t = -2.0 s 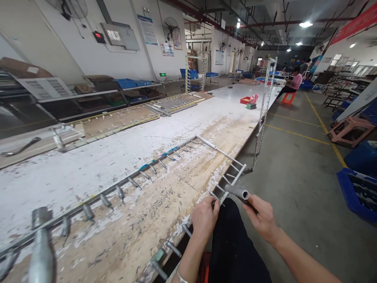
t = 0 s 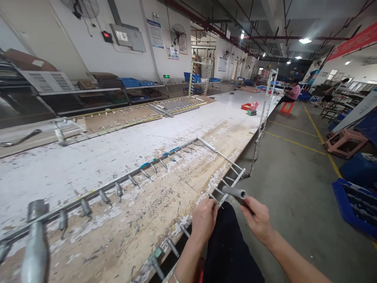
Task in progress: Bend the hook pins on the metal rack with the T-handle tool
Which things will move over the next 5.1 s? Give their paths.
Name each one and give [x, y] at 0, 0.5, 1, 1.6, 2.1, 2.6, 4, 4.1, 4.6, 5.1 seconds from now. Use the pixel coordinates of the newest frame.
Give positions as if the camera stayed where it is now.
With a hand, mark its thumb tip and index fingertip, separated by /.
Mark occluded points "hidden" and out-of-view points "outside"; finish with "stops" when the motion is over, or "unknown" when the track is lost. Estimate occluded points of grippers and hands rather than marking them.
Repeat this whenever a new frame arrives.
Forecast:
metal T-handle pipe tool: [239, 196] [228, 200] [229, 200] [229, 204] [239, 194] [232, 204] [236, 197] [242, 196] [228, 199] [234, 194]
right hand: [243, 205]/[235, 195] [239, 208]/[230, 198] [237, 211]/[229, 199] [239, 211]/[230, 201] [245, 207]/[239, 196] [242, 212]/[235, 202] [243, 207]/[236, 195] [245, 207]/[238, 195] [237, 208]/[229, 198] [241, 206]/[232, 194]

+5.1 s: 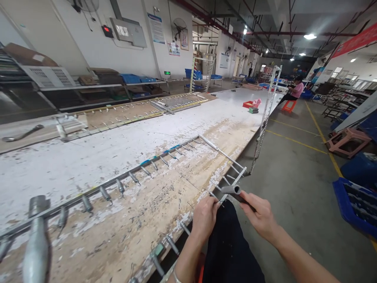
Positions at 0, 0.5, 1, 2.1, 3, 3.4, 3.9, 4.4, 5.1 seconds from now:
metal T-handle pipe tool: [235, 193] [226, 200] [234, 191] [243, 186] [248, 189] [245, 179] [239, 183] [249, 182] [248, 185]
metal rack with hook pins: [142, 211] [141, 211] [142, 210] [141, 208] [153, 196] [152, 197] [151, 198] [149, 198] [148, 200]
left hand: [217, 202]/[219, 205] [217, 202]/[218, 206] [216, 204]/[219, 206] [212, 201]/[214, 198] [218, 191]/[220, 192] [221, 193]/[221, 194] [222, 193]/[222, 195] stops
right hand: [242, 204]/[233, 192] [235, 206]/[228, 197] [240, 202]/[233, 191] [248, 197]/[243, 186] [253, 197]/[250, 191] [252, 190]/[247, 181] [246, 193]/[241, 183] [251, 194]/[246, 183] [253, 196]/[249, 187]

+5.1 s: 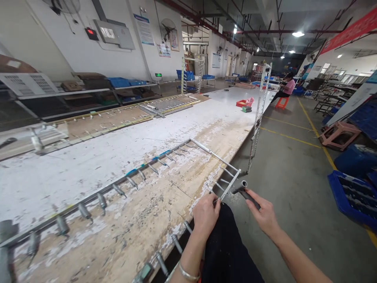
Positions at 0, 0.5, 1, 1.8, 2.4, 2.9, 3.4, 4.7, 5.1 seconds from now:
metal T-handle pipe tool: [243, 189] [234, 196] [247, 192] [229, 198] [241, 188] [230, 196] [236, 188] [232, 196] [237, 190]
right hand: [248, 201]/[244, 191] [242, 205]/[236, 195] [248, 203]/[244, 192] [242, 204]/[235, 195] [246, 200]/[239, 190] [239, 202]/[232, 194] [243, 201]/[237, 190] [241, 204]/[234, 194] [244, 203]/[239, 193]

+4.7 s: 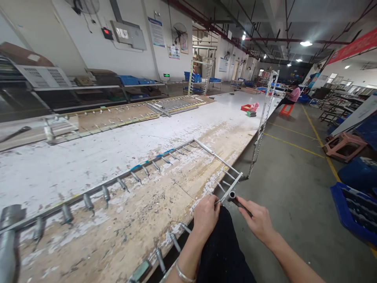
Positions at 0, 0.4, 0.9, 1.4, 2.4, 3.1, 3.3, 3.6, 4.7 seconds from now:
metal T-handle pipe tool: [234, 198] [239, 193] [247, 195] [232, 200] [229, 199] [228, 193] [232, 188] [229, 190] [228, 196]
right hand: [243, 207]/[236, 196] [245, 206]/[240, 195] [250, 206]/[246, 194] [241, 208]/[234, 198] [238, 207]/[232, 197] [237, 202]/[230, 193] [241, 200]/[234, 189] [238, 201]/[232, 190] [240, 206]/[233, 196]

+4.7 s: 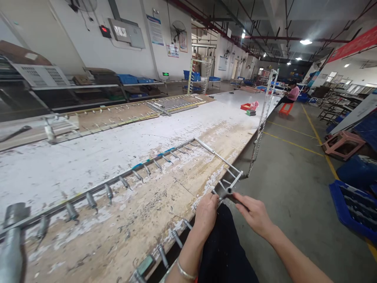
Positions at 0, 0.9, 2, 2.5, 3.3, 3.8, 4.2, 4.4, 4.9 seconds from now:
metal T-handle pipe tool: [228, 194] [228, 196] [230, 192] [232, 189] [227, 194] [235, 188] [242, 189] [231, 194] [238, 195]

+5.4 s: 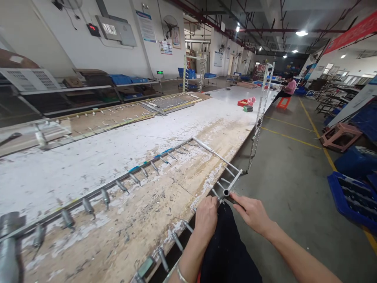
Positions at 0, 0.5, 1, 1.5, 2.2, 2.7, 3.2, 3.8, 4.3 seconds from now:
metal T-handle pipe tool: [228, 196] [234, 187] [237, 191] [229, 193] [230, 190] [243, 183] [242, 189] [250, 179] [239, 188]
metal rack with hook pins: [137, 211] [137, 211] [137, 214] [136, 214] [137, 214] [138, 212] [141, 210] [149, 199] [148, 197]
left hand: [214, 203]/[217, 205] [214, 202]/[217, 205] [215, 202]/[218, 202] [215, 202]/[218, 204] [217, 202]/[218, 202] [212, 196]/[213, 198] [213, 199]/[212, 192] [221, 189]/[222, 189] [222, 190]/[223, 192]
right hand: [239, 203]/[232, 194] [243, 200]/[236, 189] [243, 203]/[236, 191] [240, 201]/[232, 192] [239, 198]/[232, 189] [247, 196]/[244, 185] [247, 199]/[244, 191] [254, 190]/[252, 181] [245, 196]/[240, 186]

